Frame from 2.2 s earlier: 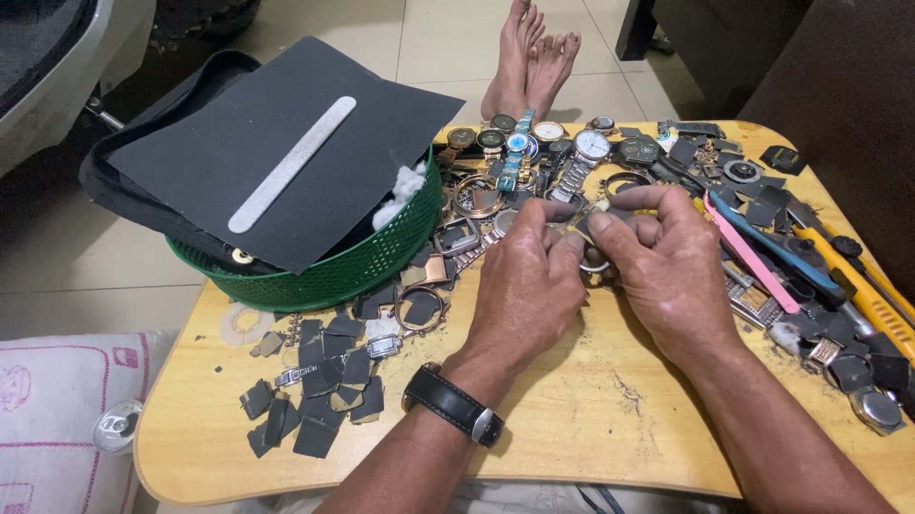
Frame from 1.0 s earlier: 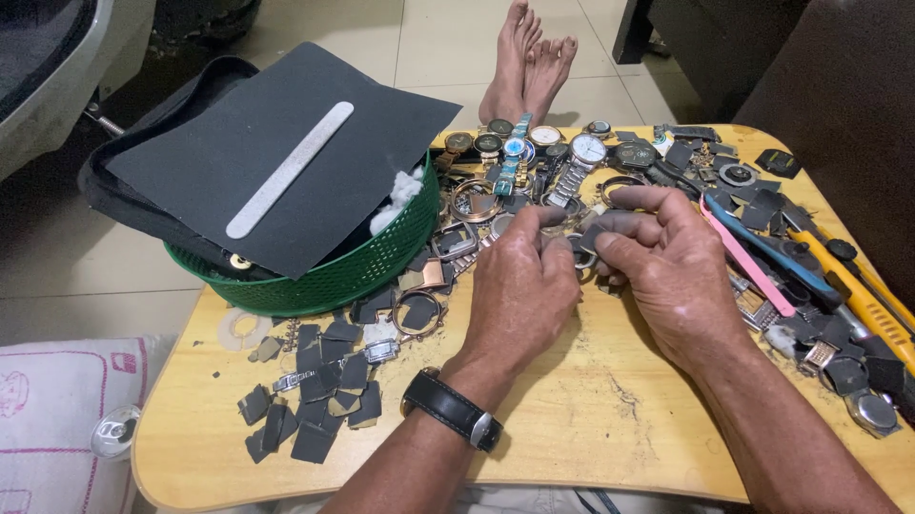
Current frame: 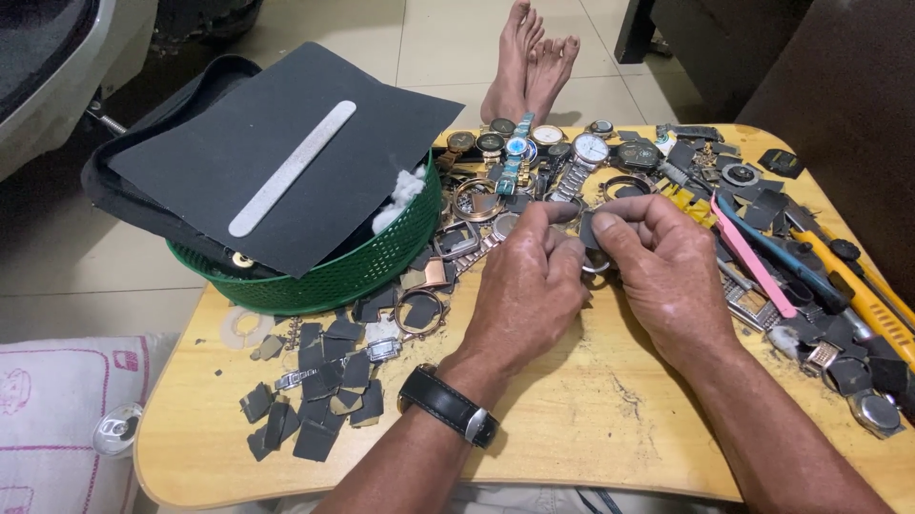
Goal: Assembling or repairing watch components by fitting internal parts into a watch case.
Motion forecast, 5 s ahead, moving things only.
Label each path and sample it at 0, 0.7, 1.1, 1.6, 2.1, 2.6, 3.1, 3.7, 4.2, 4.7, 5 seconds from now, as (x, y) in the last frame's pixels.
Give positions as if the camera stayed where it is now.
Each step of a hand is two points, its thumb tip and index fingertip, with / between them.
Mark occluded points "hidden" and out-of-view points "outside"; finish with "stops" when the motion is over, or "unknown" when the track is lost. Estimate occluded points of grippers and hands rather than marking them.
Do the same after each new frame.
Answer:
small dark sandpaper piece: (589, 230) (588, 226) (591, 229) (593, 233) (585, 241) (593, 232) (592, 231) (586, 247) stops
left hand: (573, 250)/(574, 212) (563, 244)/(557, 206) (563, 243)/(563, 211) (560, 241)/(562, 213) (557, 235)/(557, 208) (565, 241)/(569, 221) (562, 238)/(562, 214) (557, 235)/(554, 212) (556, 236)/(551, 209) (561, 237)/(559, 213) (565, 234)/(564, 217)
right hand: (602, 230)/(600, 218) (596, 240)/(595, 212) (597, 244)/(595, 208) (603, 242)/(600, 204) (591, 251)/(587, 226) (599, 237)/(603, 214) (604, 231)/(606, 221) (596, 253)/(594, 218) stops

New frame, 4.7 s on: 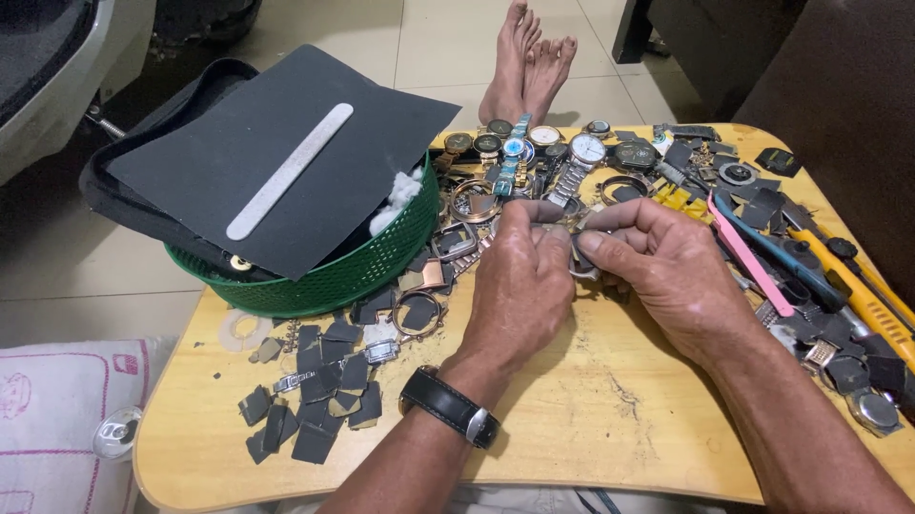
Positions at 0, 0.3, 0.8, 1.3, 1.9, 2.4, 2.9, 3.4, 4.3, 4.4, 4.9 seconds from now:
small dark sandpaper piece: (583, 246) (585, 247) (584, 244) (587, 235) (597, 253) (585, 251) (583, 249) (583, 252) (597, 235) (602, 233) (594, 236)
left hand: (559, 237)/(558, 213) (563, 234)/(563, 217) (558, 240)/(561, 215) (562, 241)/(561, 217) (555, 237)/(550, 208) (563, 238)/(560, 211) (560, 238)/(557, 211) (566, 238)/(563, 214) (576, 248)/(584, 232) (573, 244)/(589, 233) (571, 236)/(580, 239)
right hand: (594, 248)/(590, 228) (592, 250)/(588, 228) (594, 248)/(593, 218) (597, 242)/(591, 218) (603, 238)/(595, 237) (593, 247)/(591, 227) (591, 243)/(593, 219) (592, 252)/(588, 223) (602, 239)/(607, 211) (610, 229)/(614, 218) (604, 235)/(610, 221)

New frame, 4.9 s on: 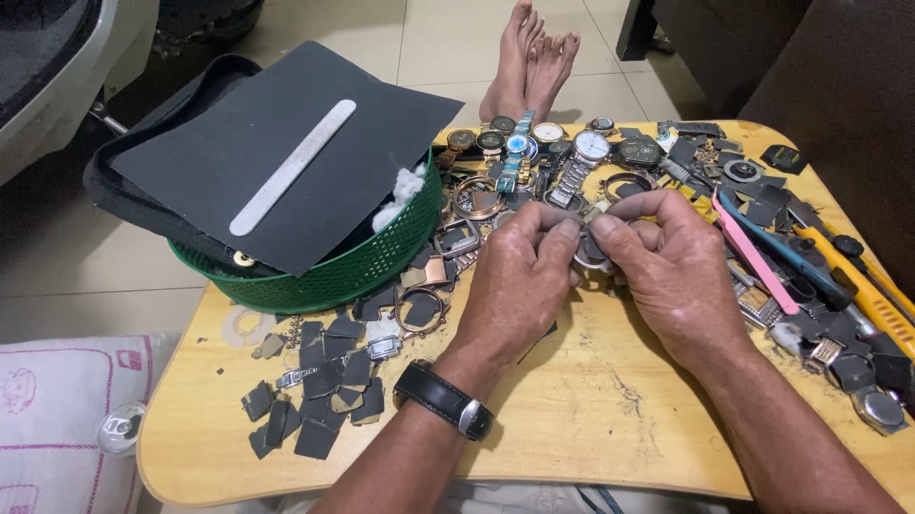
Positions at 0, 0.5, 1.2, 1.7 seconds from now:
small dark sandpaper piece: (595, 233) (590, 240) (581, 256) (585, 256)
left hand: (572, 233)/(581, 235) (568, 239)/(583, 227) (557, 237)/(558, 204) (558, 237)/(571, 217)
right hand: (605, 231)/(611, 217) (597, 238)/(607, 210) stops

